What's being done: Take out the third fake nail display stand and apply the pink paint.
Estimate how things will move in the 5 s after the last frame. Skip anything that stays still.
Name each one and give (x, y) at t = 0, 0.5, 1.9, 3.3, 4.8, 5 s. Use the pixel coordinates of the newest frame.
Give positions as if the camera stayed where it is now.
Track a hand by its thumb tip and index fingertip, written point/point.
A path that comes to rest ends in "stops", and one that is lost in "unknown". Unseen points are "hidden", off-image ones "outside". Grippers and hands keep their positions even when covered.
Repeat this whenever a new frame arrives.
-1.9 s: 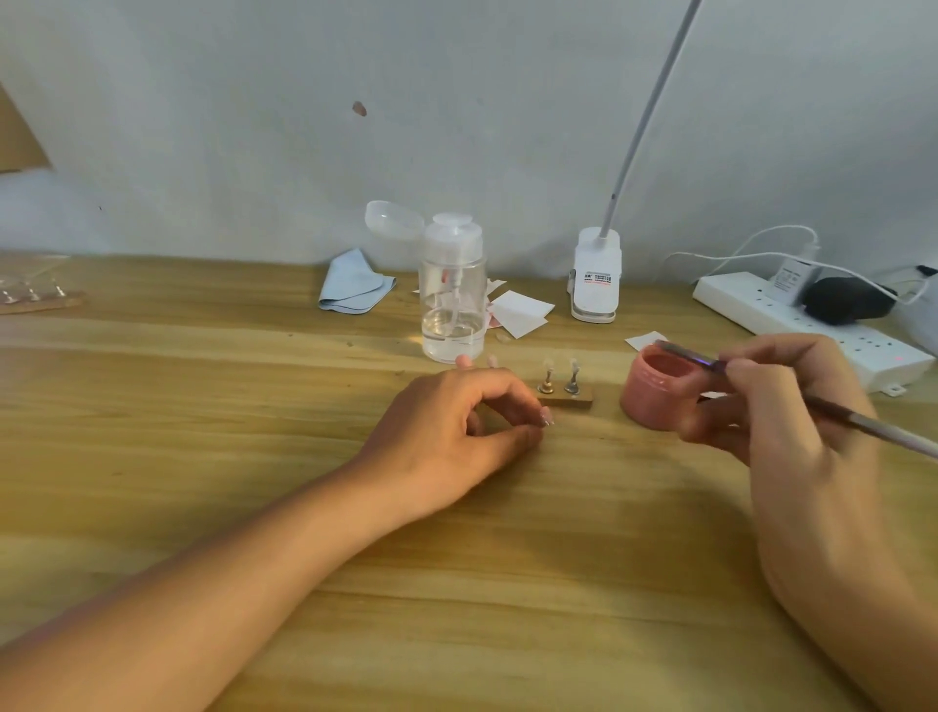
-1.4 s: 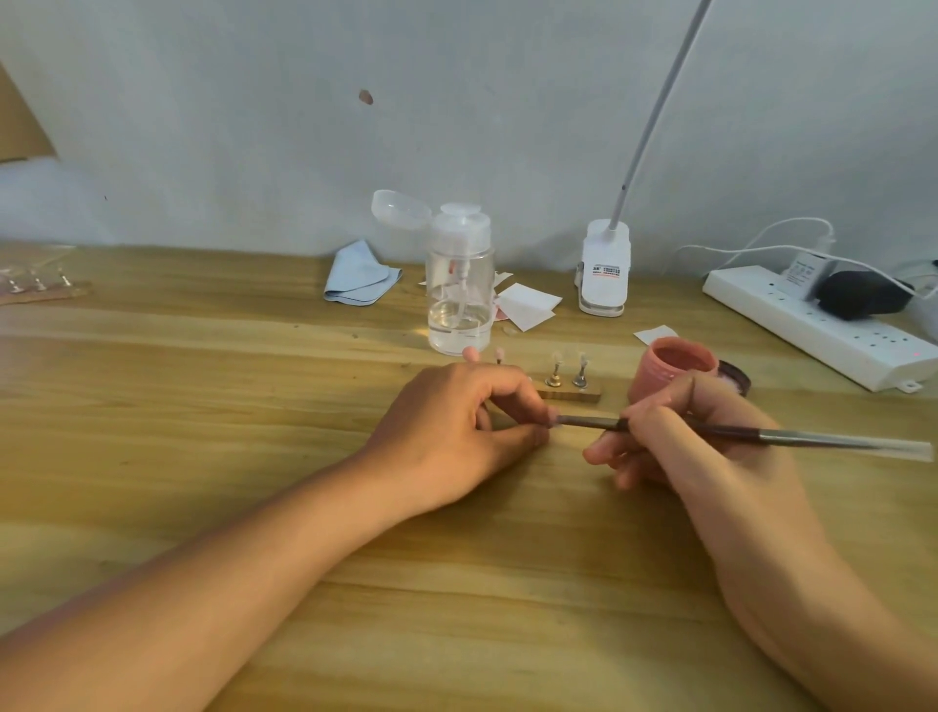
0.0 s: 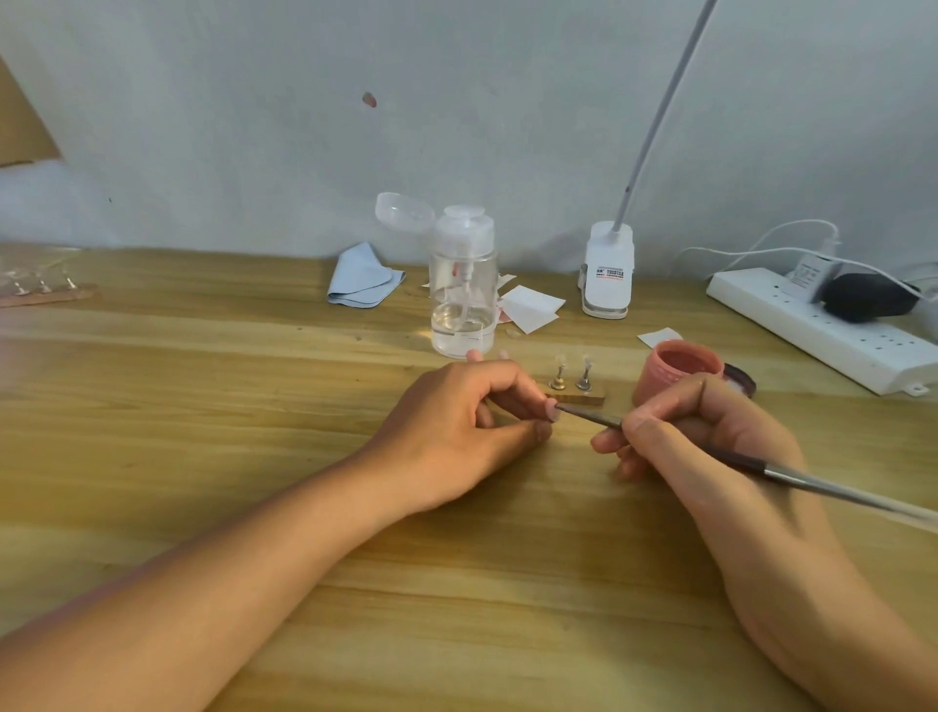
nail art brush: (752, 465) (757, 470) (813, 438) (763, 474) stops
right hand: (618, 415)/(636, 433) (613, 422)/(634, 432) (696, 372)/(727, 371) (630, 425)/(641, 423) (624, 438)/(636, 442) (623, 440)/(638, 440)

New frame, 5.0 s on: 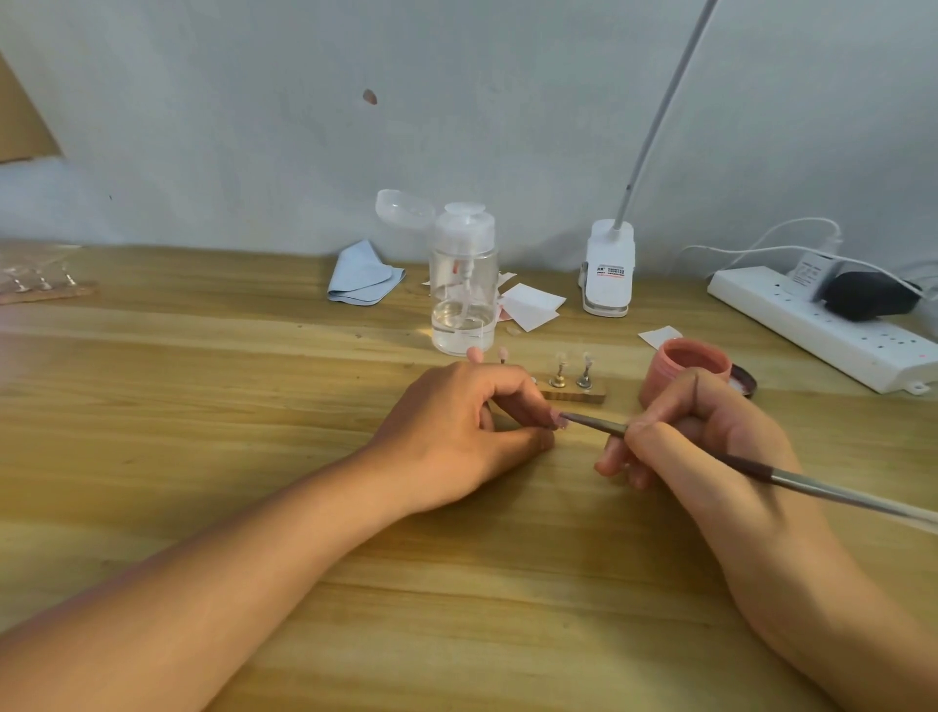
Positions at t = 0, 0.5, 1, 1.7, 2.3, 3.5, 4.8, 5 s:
nail art brush: (759, 471) (757, 465) (749, 461) (773, 451) (756, 456) (880, 418) (768, 441) (763, 443)
right hand: (623, 437)/(638, 437) (619, 422)/(643, 430) (617, 415)/(641, 435) (645, 395)/(667, 423) (634, 400)/(665, 427) (760, 321)/(778, 323) (641, 407)/(652, 414) (635, 409)/(653, 424)

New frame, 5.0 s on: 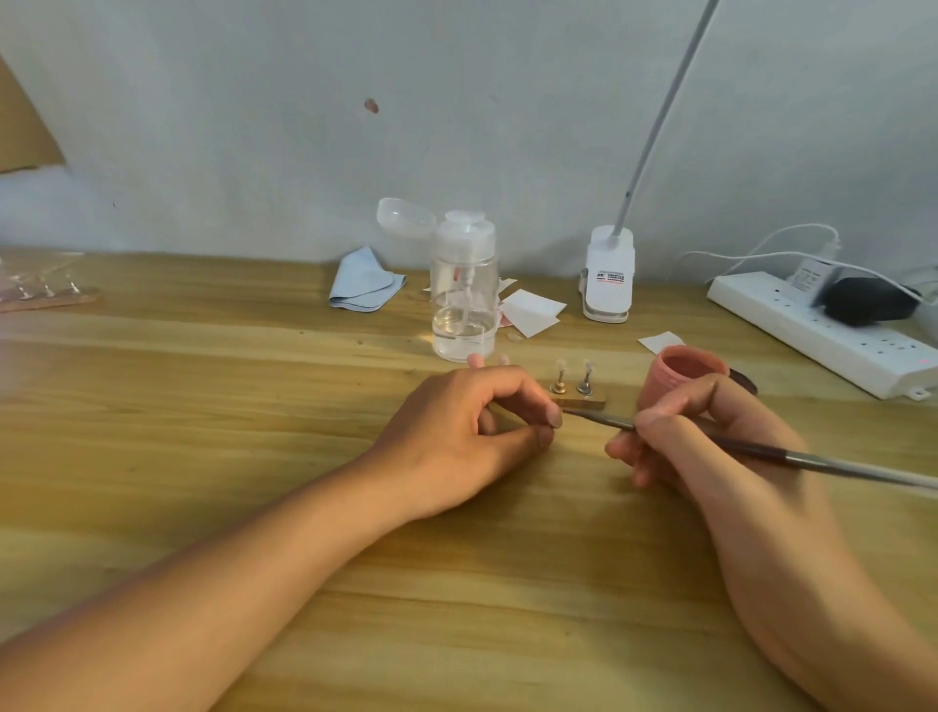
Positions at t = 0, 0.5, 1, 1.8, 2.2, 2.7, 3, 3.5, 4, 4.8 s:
nail art brush: (762, 451) (754, 453) (759, 452) (758, 462) (758, 473) (744, 470) (766, 456) (750, 452) (818, 440) (831, 398)
right hand: (635, 416)/(653, 431) (629, 416)/(646, 432) (627, 416)/(648, 437) (614, 428)/(637, 441) (617, 450)/(631, 439) (590, 428)/(636, 436) (636, 417)/(654, 432) (632, 407)/(656, 432) (690, 360)/(699, 363) (748, 364)/(740, 361)

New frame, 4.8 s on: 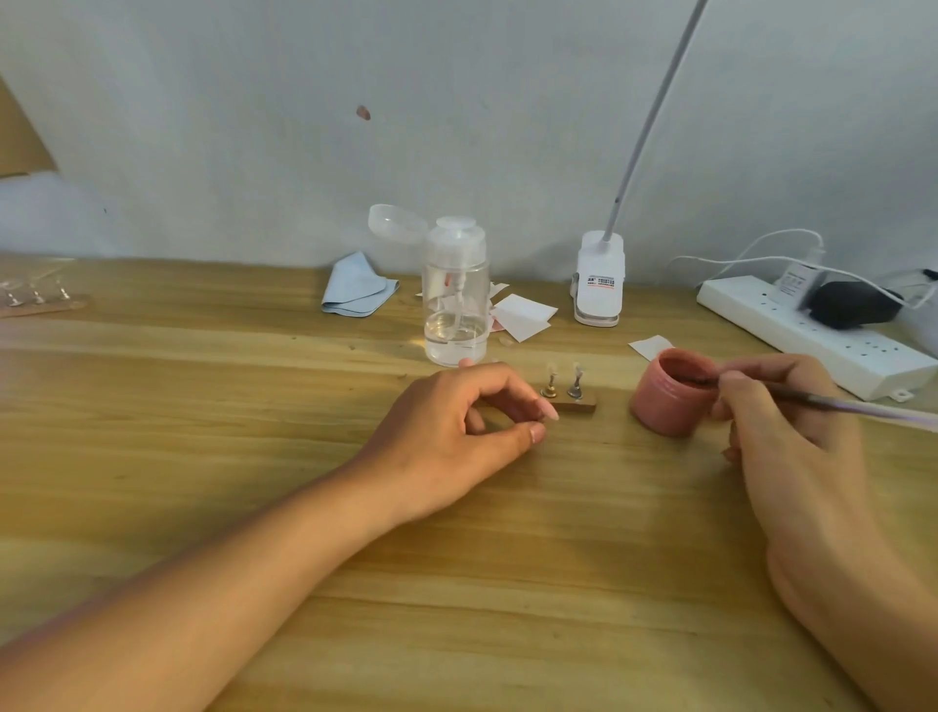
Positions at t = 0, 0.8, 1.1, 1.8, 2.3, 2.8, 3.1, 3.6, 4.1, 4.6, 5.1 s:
nail art brush: (813, 401) (746, 436) (745, 434) (745, 430) (748, 431) (754, 431) (769, 430) (841, 402) (829, 409) (795, 426) (744, 446)
fake nail on small display stand: (547, 411) (540, 411) (541, 412) (541, 413) (542, 413) (542, 413) (541, 415) (545, 414) (544, 410) (537, 420) (543, 430)
pink paint jar: (674, 392) (669, 373) (669, 373) (669, 373) (669, 373) (669, 373) (669, 373) (669, 373) (684, 393) (664, 380) (664, 380)
right hand: (734, 368)/(725, 365) (631, 411)/(646, 426) (633, 408)/(649, 426) (638, 403)/(643, 420) (639, 408)/(653, 425) (654, 402)/(667, 422) (670, 379)/(654, 382) (766, 361)/(760, 360) (745, 372)/(750, 369) (703, 387)/(666, 384) (616, 415)/(634, 441)

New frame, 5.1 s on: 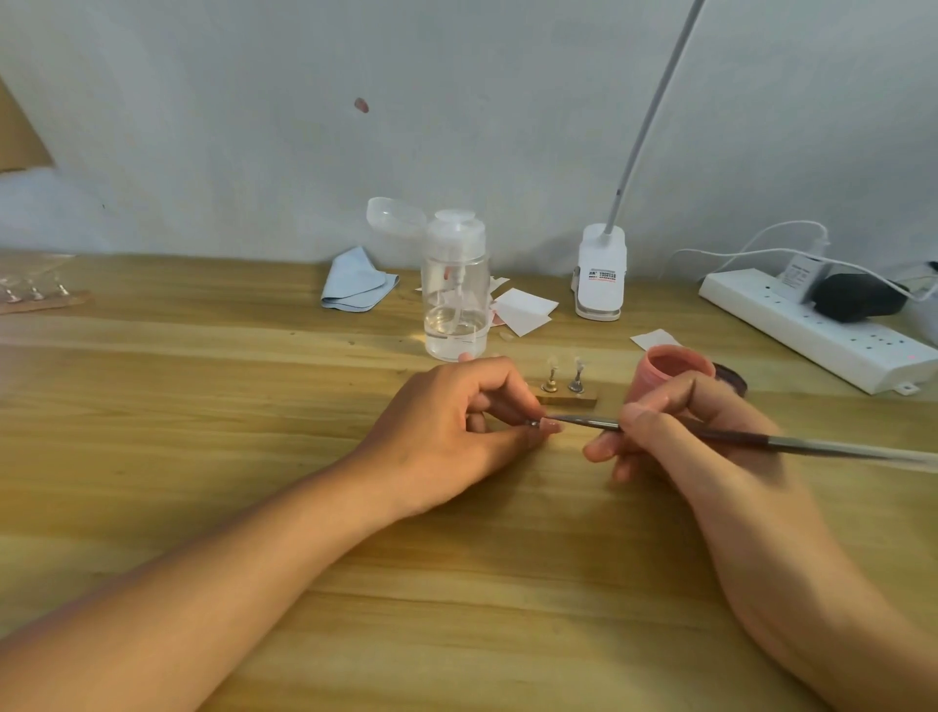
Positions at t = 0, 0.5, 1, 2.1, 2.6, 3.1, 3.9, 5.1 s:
nail art brush: (747, 439) (741, 442) (744, 447) (740, 446) (745, 440) (747, 441) (823, 416) (759, 445)
pink paint jar: (670, 370) (670, 370) (670, 370) (670, 370) (670, 370) (670, 370) (673, 389) (662, 374)
right hand: (617, 409)/(635, 434) (615, 409)/(629, 432) (609, 417)/(624, 436) (610, 414)/(623, 432) (623, 400)/(639, 428) (622, 406)/(641, 431) (734, 370)/(720, 376) (628, 408)/(648, 431)

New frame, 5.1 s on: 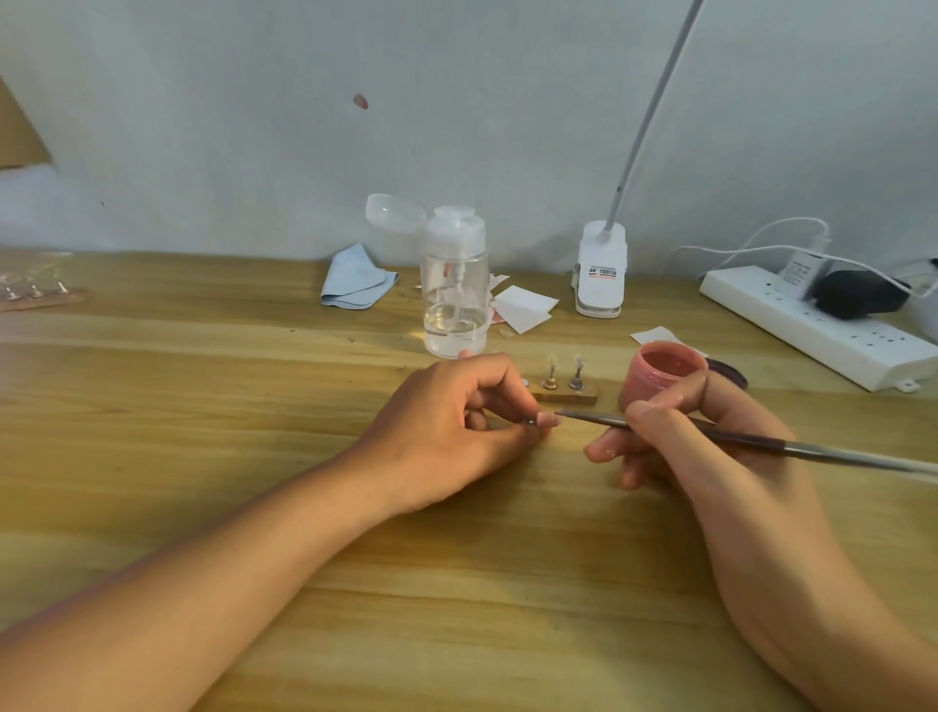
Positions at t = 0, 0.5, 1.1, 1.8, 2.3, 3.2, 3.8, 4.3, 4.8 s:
nail art brush: (759, 442) (744, 438) (743, 443) (756, 442) (757, 444) (755, 455) (770, 452) (743, 480) (748, 480)
right hand: (628, 405)/(648, 428) (623, 395)/(637, 430) (620, 400)/(634, 428) (631, 403)/(648, 426) (629, 405)/(644, 425) (623, 422)/(648, 426) (632, 408)/(657, 414) (597, 440)/(618, 424) (598, 441)/(621, 424)

